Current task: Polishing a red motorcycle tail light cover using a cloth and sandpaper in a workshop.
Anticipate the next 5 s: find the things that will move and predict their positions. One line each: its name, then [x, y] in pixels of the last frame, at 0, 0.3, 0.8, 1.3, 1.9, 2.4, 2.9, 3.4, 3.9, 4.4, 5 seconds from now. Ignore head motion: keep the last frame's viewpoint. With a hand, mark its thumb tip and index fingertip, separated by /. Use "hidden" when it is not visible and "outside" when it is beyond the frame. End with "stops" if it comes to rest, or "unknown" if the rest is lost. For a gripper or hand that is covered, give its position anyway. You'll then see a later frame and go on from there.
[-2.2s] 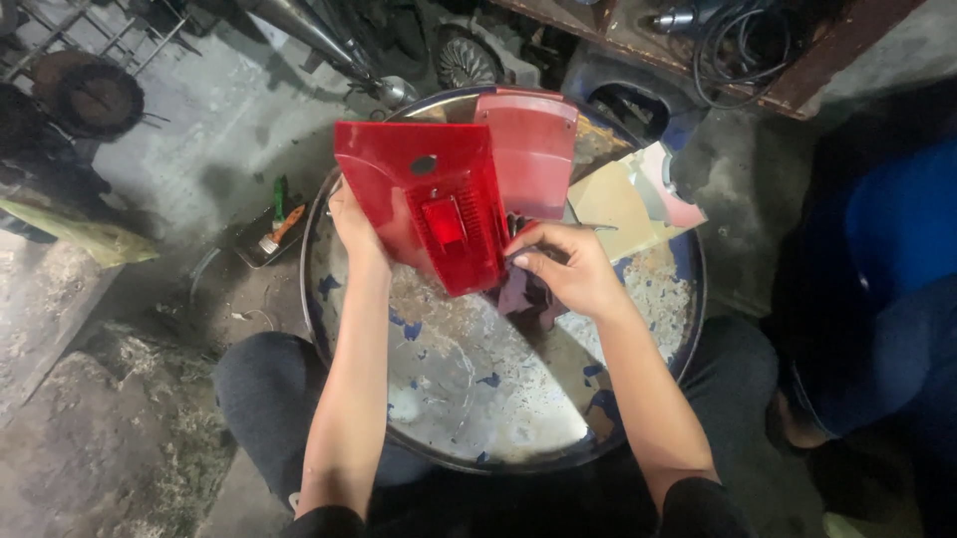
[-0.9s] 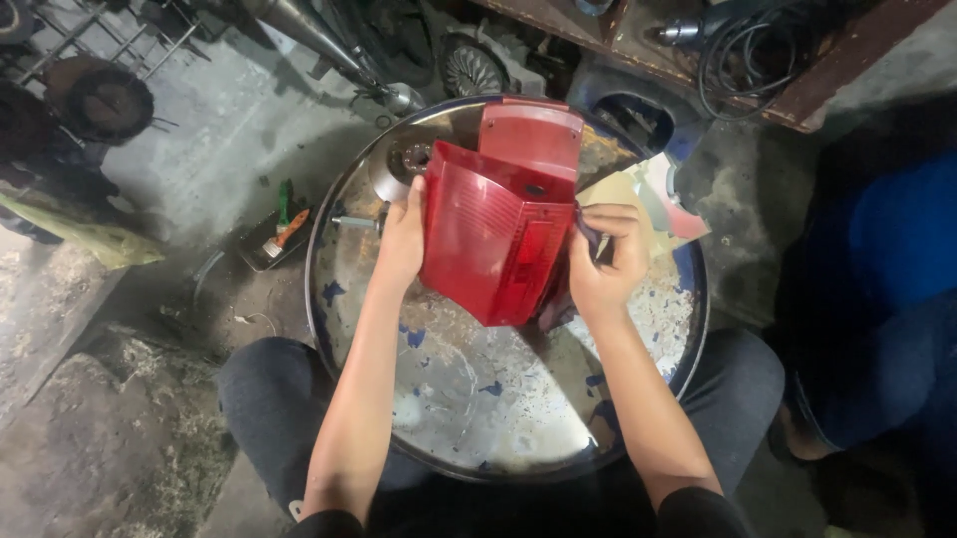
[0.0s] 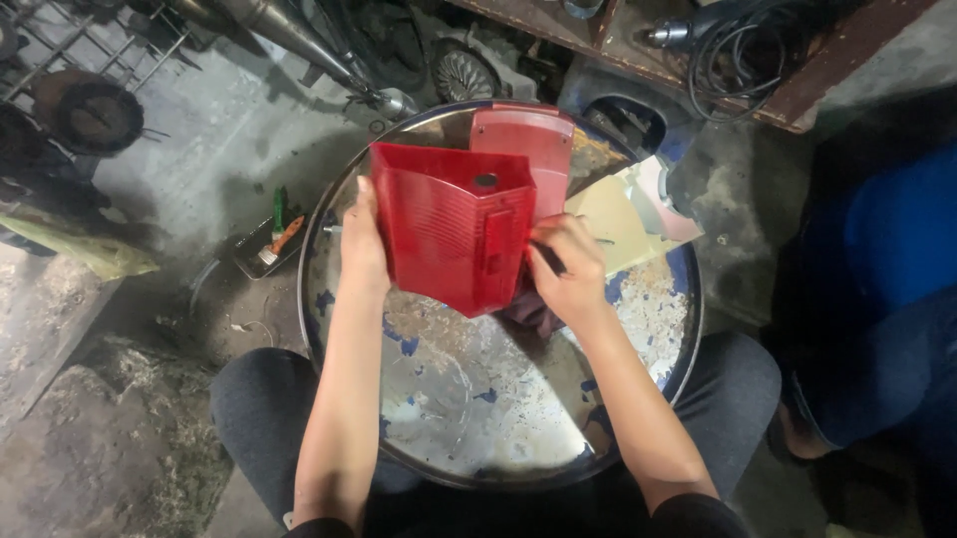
glossy red tail light cover: [452, 229] [420, 215] [416, 218] [443, 234] [471, 243] [482, 247] [450, 226] [456, 243] [445, 230] [458, 234] [460, 240]
dark purple cloth: [529, 303] [518, 300] [517, 298] [518, 299] [544, 300] [551, 300] [536, 304] [527, 301] [520, 303] [528, 297] [529, 294]
left hand: [368, 173]/[397, 210] [328, 164]/[369, 202] [332, 181]/[362, 209] [361, 180]/[372, 210] [403, 186]/[423, 202] [413, 184]/[439, 216] [379, 178]/[398, 205] [398, 194]/[413, 206] [399, 178]/[419, 197] [404, 176]/[424, 197] [395, 174]/[417, 198]
right hand: [523, 237]/[523, 236] [500, 258]/[497, 258] [497, 271]/[495, 275] [512, 253]/[507, 253] [550, 227]/[553, 230] [561, 224]/[562, 224] [523, 250]/[521, 243] [522, 243]/[524, 237] [503, 259]/[513, 255] [523, 247]/[544, 211] [517, 248]/[582, 189]

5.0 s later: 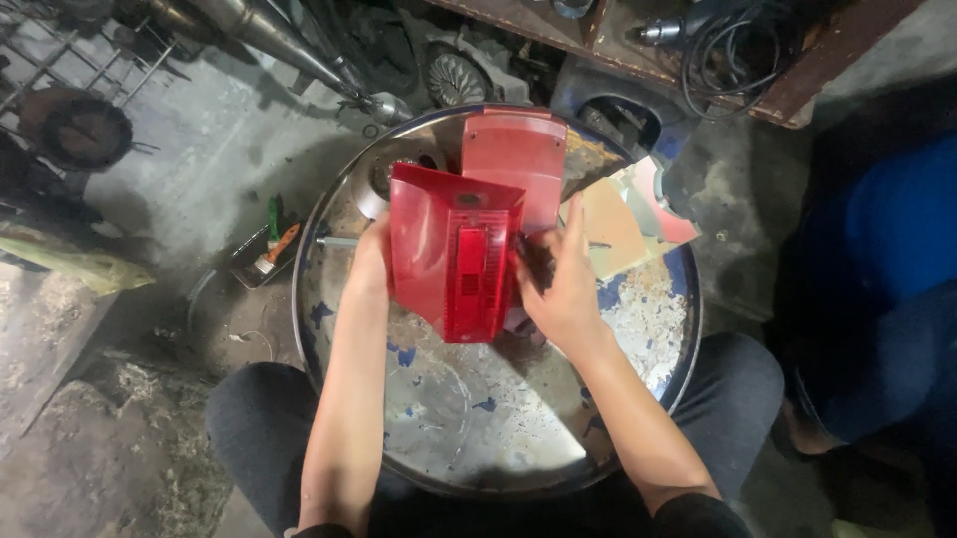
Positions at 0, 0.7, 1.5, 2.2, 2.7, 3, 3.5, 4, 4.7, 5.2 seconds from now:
glossy red tail light cover: [453, 251] [462, 251] [463, 253] [459, 247] [467, 244] [481, 247] [471, 222] [493, 230] [494, 234] [453, 211]
dark purple cloth: [523, 306] [533, 314] [535, 310] [535, 310] [541, 311] [551, 311] [526, 311] [535, 312] [541, 314] [517, 309]
left hand: [384, 187]/[409, 209] [401, 196]/[420, 221] [421, 184]/[407, 222] [416, 177]/[417, 220] [421, 171]/[421, 222] [432, 191]/[450, 233] [415, 194]/[455, 215] [434, 201]/[475, 213] [431, 197]/[470, 225] [385, 191]/[423, 202]
right hand: [511, 259]/[575, 198] [539, 234]/[540, 229] [534, 229]/[537, 226] [520, 242]/[527, 242] [528, 235]/[534, 232] [550, 221]/[551, 216] [527, 237]/[528, 233] [543, 231]/[547, 225] [556, 220]/[560, 218] [517, 259]/[520, 254]

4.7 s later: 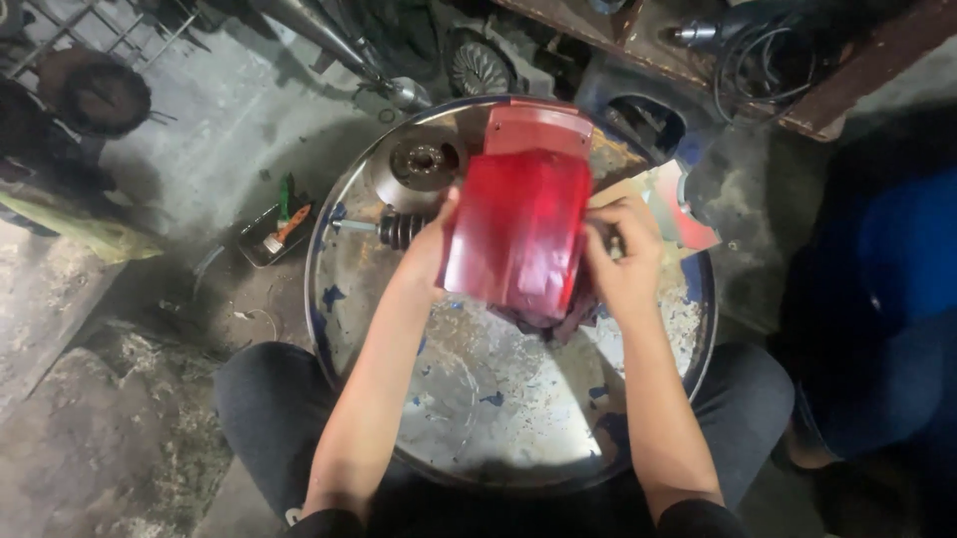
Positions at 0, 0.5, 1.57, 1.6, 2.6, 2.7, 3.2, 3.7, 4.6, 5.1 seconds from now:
glossy red tail light cover: [517, 232] [478, 207] [462, 192] [464, 192] [496, 219] [493, 219] [499, 235] [492, 228] [505, 250] [506, 247]
dark purple cloth: [559, 315] [536, 308] [542, 294] [544, 292] [555, 304] [562, 298] [574, 293] [562, 291] [506, 283] [503, 285]
left hand: [457, 191]/[493, 222] [411, 182]/[447, 196] [386, 175]/[414, 204] [384, 175]/[413, 204] [473, 209]/[469, 189] [476, 209]/[467, 175] [488, 217]/[492, 183] [479, 208]/[487, 183] [490, 208]/[479, 194] [468, 205]/[466, 199]
right hand: [581, 221]/[585, 220] [538, 258]/[542, 254] [567, 235]/[568, 227] [573, 229]/[575, 221] [558, 218]/[560, 206] [567, 201]/[566, 190] [560, 214]/[556, 204] [539, 232]/[537, 219] [506, 315]/[497, 301] [504, 310]/[500, 304]

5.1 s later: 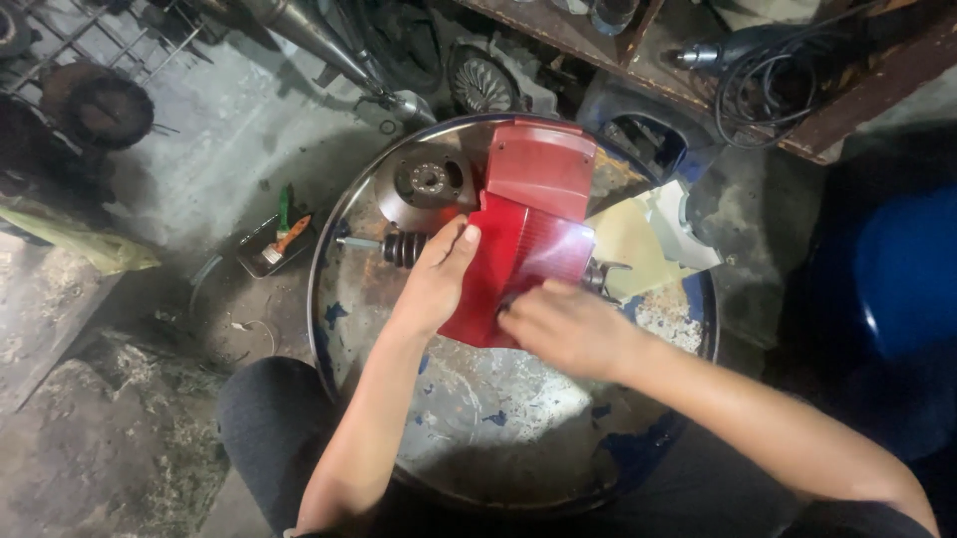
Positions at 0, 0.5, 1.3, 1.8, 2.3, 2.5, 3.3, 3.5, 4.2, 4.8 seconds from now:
glossy red tail light cover: [513, 269] [516, 280] [514, 263] [511, 254] [480, 237] [474, 226] [463, 223] [469, 230] [483, 236] [491, 237]
dark purple cloth: [508, 306] [534, 270] [570, 313] [567, 321] [544, 326] [519, 290] [546, 317] [515, 321] [541, 334] [556, 323]
left hand: [477, 228]/[473, 219] [490, 236]/[507, 258] [478, 240]/[489, 250] [455, 232]/[486, 228] [423, 237]/[434, 204] [407, 231]/[425, 209] [388, 229]/[414, 205] [399, 230]/[417, 205] [419, 247]/[436, 216] [433, 252]/[464, 238]
right hand: [510, 331]/[506, 324] [530, 301]/[529, 286] [579, 223]/[582, 216] [577, 223]/[582, 215] [540, 256]/[545, 249] [511, 310]/[516, 300] [541, 267]/[543, 257] [509, 311]/[510, 304] [527, 276]/[531, 272] [547, 246]/[541, 237]

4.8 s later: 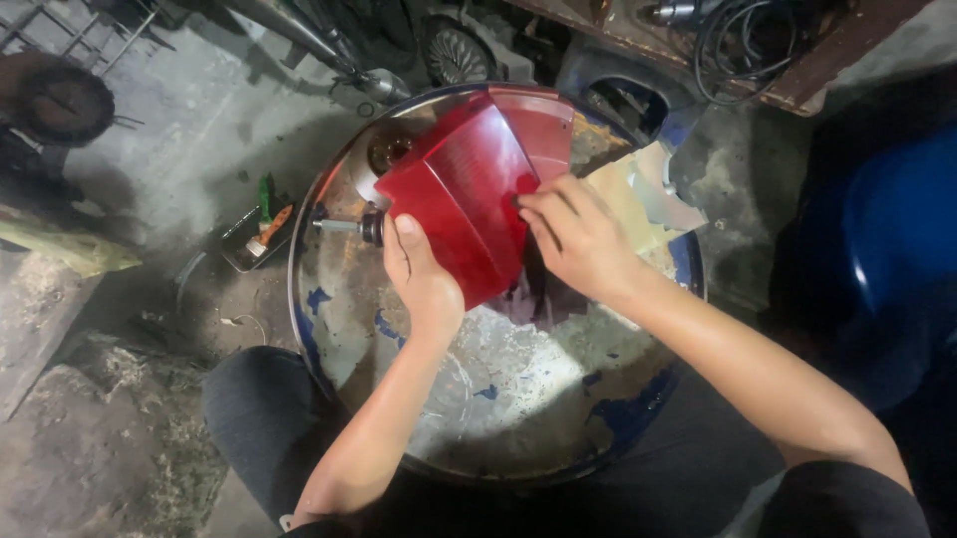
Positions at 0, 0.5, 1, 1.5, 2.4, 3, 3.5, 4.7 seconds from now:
glossy red tail light cover: [461, 199] [489, 209] [518, 207] [516, 202] [522, 202] [528, 186] [526, 189] [543, 213]
dark purple cloth: [538, 288] [556, 277] [567, 268] [555, 273] [558, 275] [548, 285] [556, 290] [591, 272]
left hand: [401, 217]/[434, 203] [435, 222]/[469, 216] [488, 250]/[499, 262] [484, 249]/[492, 261] [497, 262]/[500, 273] [500, 267]/[488, 275] [536, 266]/[496, 263] [551, 282]/[511, 299]
right hand: [524, 210]/[518, 201] [547, 184]/[547, 177] [568, 165]/[561, 160] [534, 217]/[533, 188] [560, 192]/[560, 181] [544, 227]/[539, 214] [553, 222]/[550, 218] [596, 156]/[595, 148]

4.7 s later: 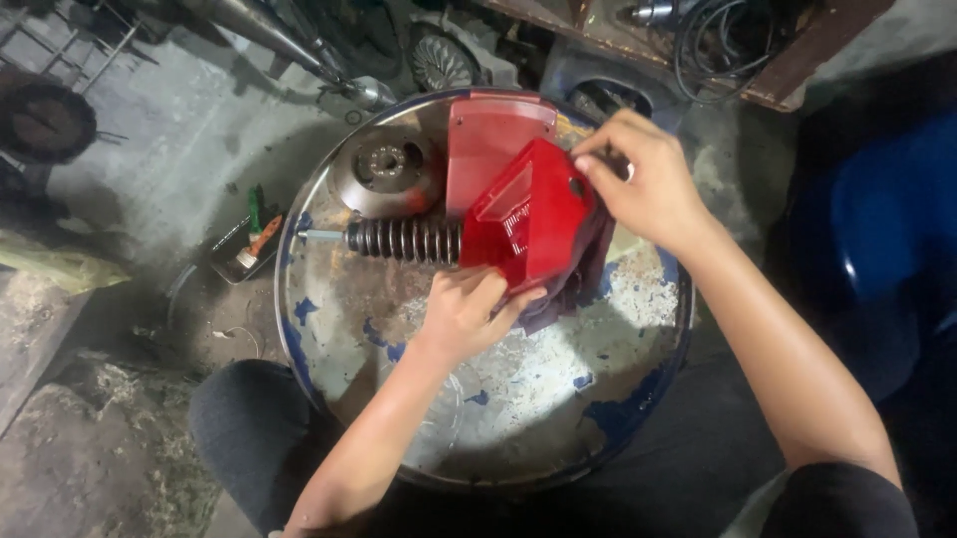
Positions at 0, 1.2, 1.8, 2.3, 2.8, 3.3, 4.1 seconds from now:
glossy red tail light cover: [526, 218] [519, 210] [540, 227] [508, 266] [467, 273] [482, 285] [463, 311]
dark purple cloth: [577, 276] [571, 274] [568, 293] [573, 289] [554, 295] [562, 270] [525, 279]
left hand: [536, 287]/[497, 305] [532, 282]/[488, 300] [523, 295]/[479, 291] [480, 272]/[463, 277] [379, 209]/[406, 261] [396, 208]/[420, 261] [392, 217]/[404, 235]
right hand: [579, 160]/[578, 153] [595, 142]/[591, 138] [614, 182]/[612, 177] [598, 196]/[595, 189] [542, 266]/[536, 264] [551, 250]/[542, 247] [521, 313]/[514, 306]

